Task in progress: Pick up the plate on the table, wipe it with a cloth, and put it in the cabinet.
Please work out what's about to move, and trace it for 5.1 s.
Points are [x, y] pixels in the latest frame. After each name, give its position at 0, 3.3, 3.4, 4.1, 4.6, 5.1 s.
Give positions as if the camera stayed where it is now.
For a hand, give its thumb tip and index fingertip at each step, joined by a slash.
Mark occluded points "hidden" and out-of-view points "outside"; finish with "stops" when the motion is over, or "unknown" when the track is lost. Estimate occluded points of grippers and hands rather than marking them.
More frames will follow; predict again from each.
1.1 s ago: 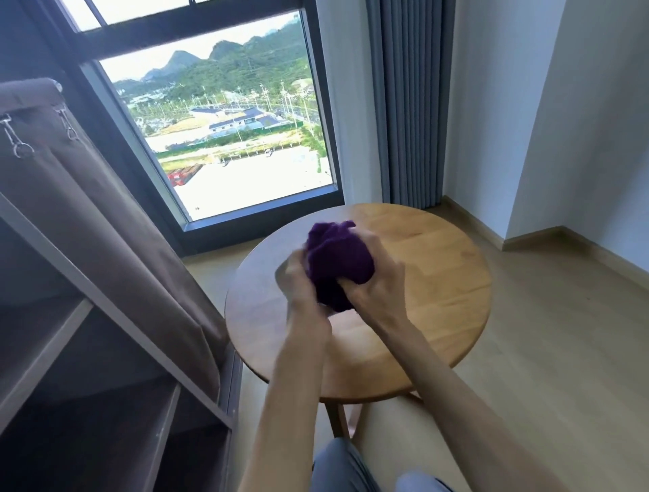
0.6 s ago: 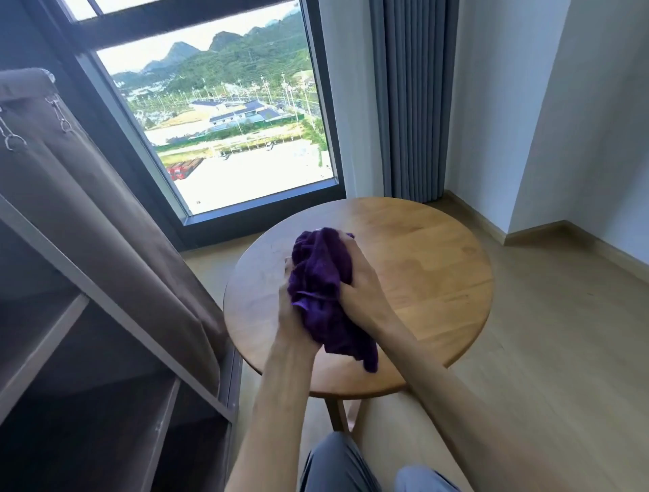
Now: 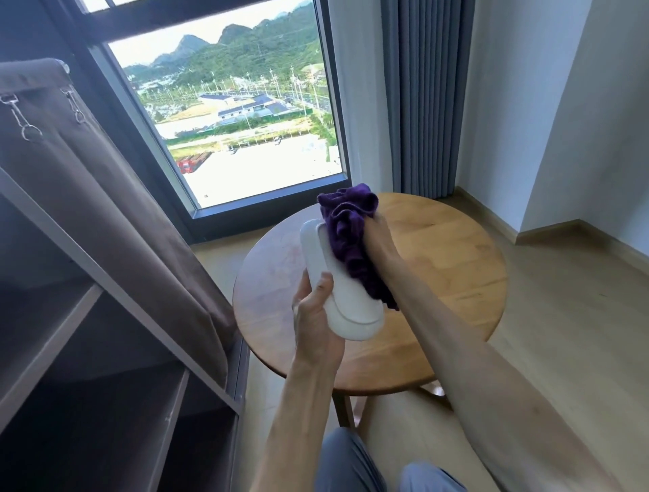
purple cloth: [352, 235] hidden [337, 293] [386, 283] stops
white oblong plate: [339, 282] hidden [291, 243] [274, 237] [195, 221] [23, 334]

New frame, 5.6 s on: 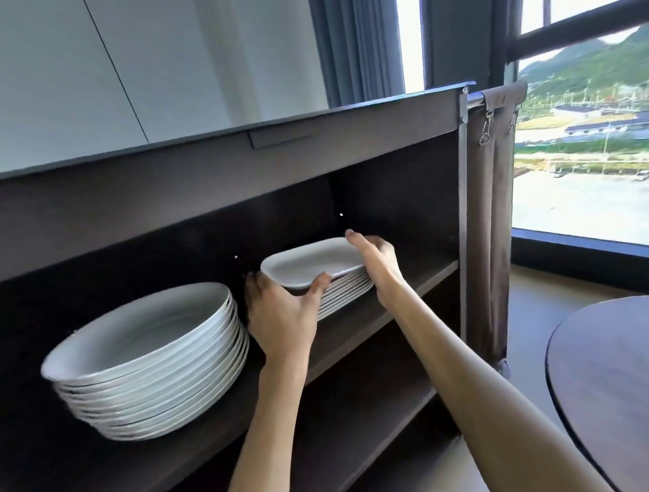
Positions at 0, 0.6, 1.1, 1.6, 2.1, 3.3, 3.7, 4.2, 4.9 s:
white oblong plate: [314, 260] [313, 267] [283, 261] [262, 252] [249, 250] [253, 241] stops
stack of white oblong plates: [333, 289] [326, 288] [296, 275] [274, 265] [260, 263] stops
stack of large white oval dishes: [150, 360] [150, 360] [150, 360] [150, 360] [150, 360] [150, 360] [150, 360] [164, 338] [155, 302]
left hand: [327, 271]/[271, 270] [336, 306]/[262, 271] [303, 299]/[236, 271] [280, 282]/[230, 264] [265, 278]/[214, 262] [287, 266]/[279, 241] [211, 352]/[33, 406] [215, 364]/[68, 360] [188, 322]/[84, 317]
right hand: [348, 229]/[357, 237] [351, 234]/[362, 235] [323, 232]/[324, 238] [302, 229]/[305, 230] [285, 230]/[289, 232] [269, 245]/[258, 256] [230, 269]/[221, 284] [217, 274]/[216, 270] [190, 252]/[190, 260]

